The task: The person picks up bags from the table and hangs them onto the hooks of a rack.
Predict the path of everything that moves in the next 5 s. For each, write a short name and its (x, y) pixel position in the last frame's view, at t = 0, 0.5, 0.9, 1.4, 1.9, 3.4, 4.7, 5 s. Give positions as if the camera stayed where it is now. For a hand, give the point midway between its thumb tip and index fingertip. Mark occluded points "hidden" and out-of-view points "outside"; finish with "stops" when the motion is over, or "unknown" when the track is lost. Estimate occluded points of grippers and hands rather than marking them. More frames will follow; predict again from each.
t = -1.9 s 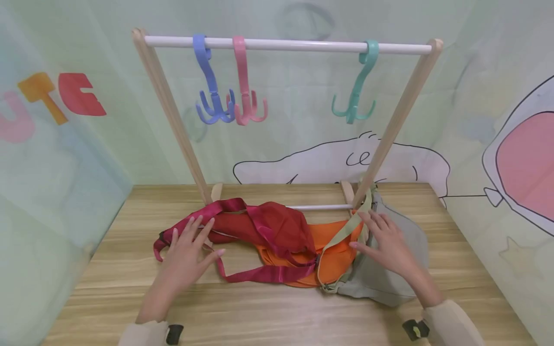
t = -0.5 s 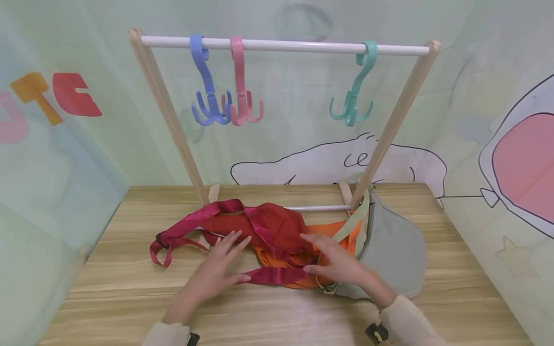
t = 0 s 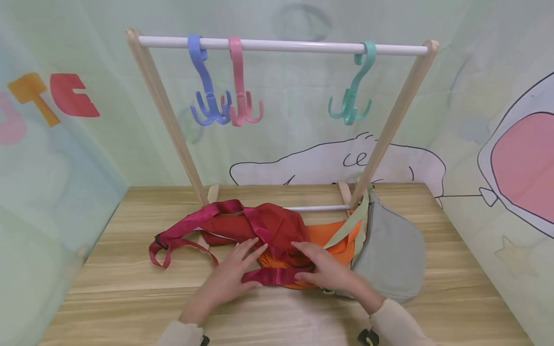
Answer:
left hand: (255, 263) (263, 264) (266, 263) (266, 269) (266, 272) (264, 273) (261, 263) (261, 262)
right hand: (283, 258) (282, 262) (282, 264) (281, 266) (277, 270) (282, 266) (283, 253) (284, 250)

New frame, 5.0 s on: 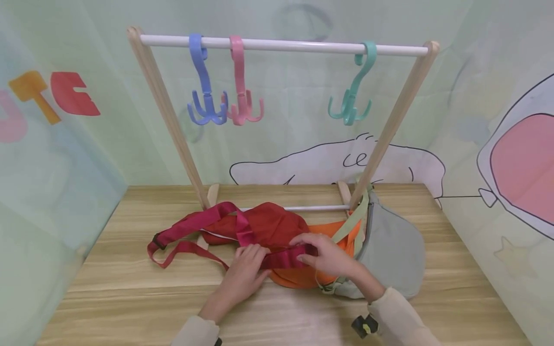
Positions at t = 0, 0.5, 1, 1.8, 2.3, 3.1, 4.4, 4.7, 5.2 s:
red waist bag: (258, 229) (257, 228) (258, 228) (256, 229) (254, 228) (250, 225) (246, 224) stops
left hand: (261, 261) (253, 259) (247, 257) (242, 256) (233, 253) (216, 239) (192, 222) (189, 220) (187, 215)
right hand: (284, 250) (286, 249) (286, 247) (284, 245) (283, 242) (282, 231) (281, 215) stops

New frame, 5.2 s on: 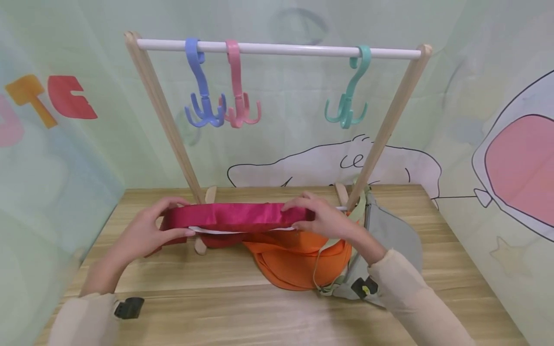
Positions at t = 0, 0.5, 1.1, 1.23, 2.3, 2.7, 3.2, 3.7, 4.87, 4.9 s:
left hand: (184, 217) (181, 212) (178, 210) (177, 211) (174, 223) (172, 222) (170, 209) (163, 201) (167, 195) (167, 195)
right hand: (278, 218) (278, 215) (276, 209) (276, 207) (278, 203) (275, 202) (267, 193) (262, 190) (256, 186) (256, 185)

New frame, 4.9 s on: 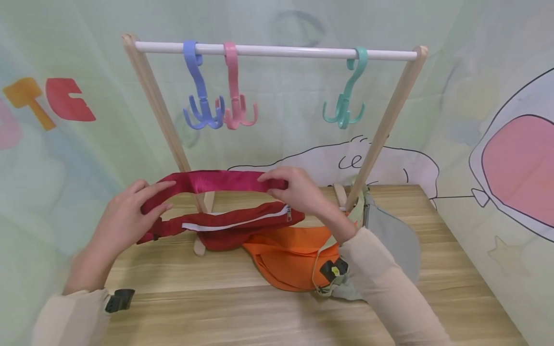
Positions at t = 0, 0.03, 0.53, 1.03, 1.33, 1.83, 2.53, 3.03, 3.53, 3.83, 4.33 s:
red waist bag: (232, 225) (232, 225) (233, 226) (232, 225) (232, 225) (230, 224) (229, 224) (226, 226) (222, 223) (223, 220) (223, 217)
left hand: (165, 197) (166, 196) (169, 195) (172, 191) (168, 183) (163, 169) (159, 150) (155, 138) (156, 123) (160, 117) (164, 112)
right hand: (254, 187) (254, 186) (257, 187) (251, 187) (248, 182) (241, 169) (235, 154) (227, 145) (230, 134) (233, 129) (237, 124)

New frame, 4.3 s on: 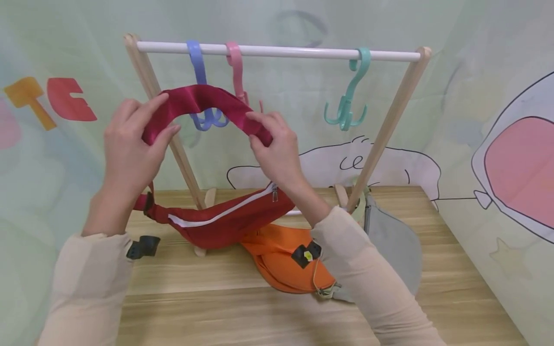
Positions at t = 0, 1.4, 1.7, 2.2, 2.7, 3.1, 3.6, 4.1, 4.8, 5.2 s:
left hand: (166, 112) (170, 111) (171, 111) (167, 118) (161, 125) (158, 128) (153, 130) (154, 135) (159, 144) (161, 148)
right hand: (239, 125) (244, 121) (243, 123) (240, 129) (236, 134) (233, 140) (229, 147) (228, 151) (233, 155) (239, 159)

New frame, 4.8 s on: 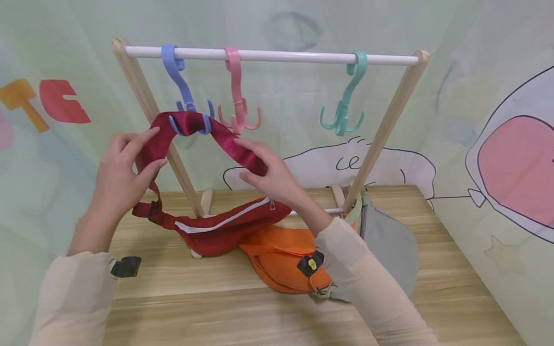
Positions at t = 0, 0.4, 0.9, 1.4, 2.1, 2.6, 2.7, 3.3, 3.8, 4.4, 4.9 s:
left hand: (154, 146) (156, 150) (156, 154) (163, 163) (176, 177) (183, 184) (184, 185) (198, 195) (212, 207) (224, 217) (230, 222)
right hand: (229, 157) (236, 161) (245, 164) (253, 169) (258, 177) (260, 179) (260, 179) (265, 180) (271, 187) (273, 194) (277, 202)

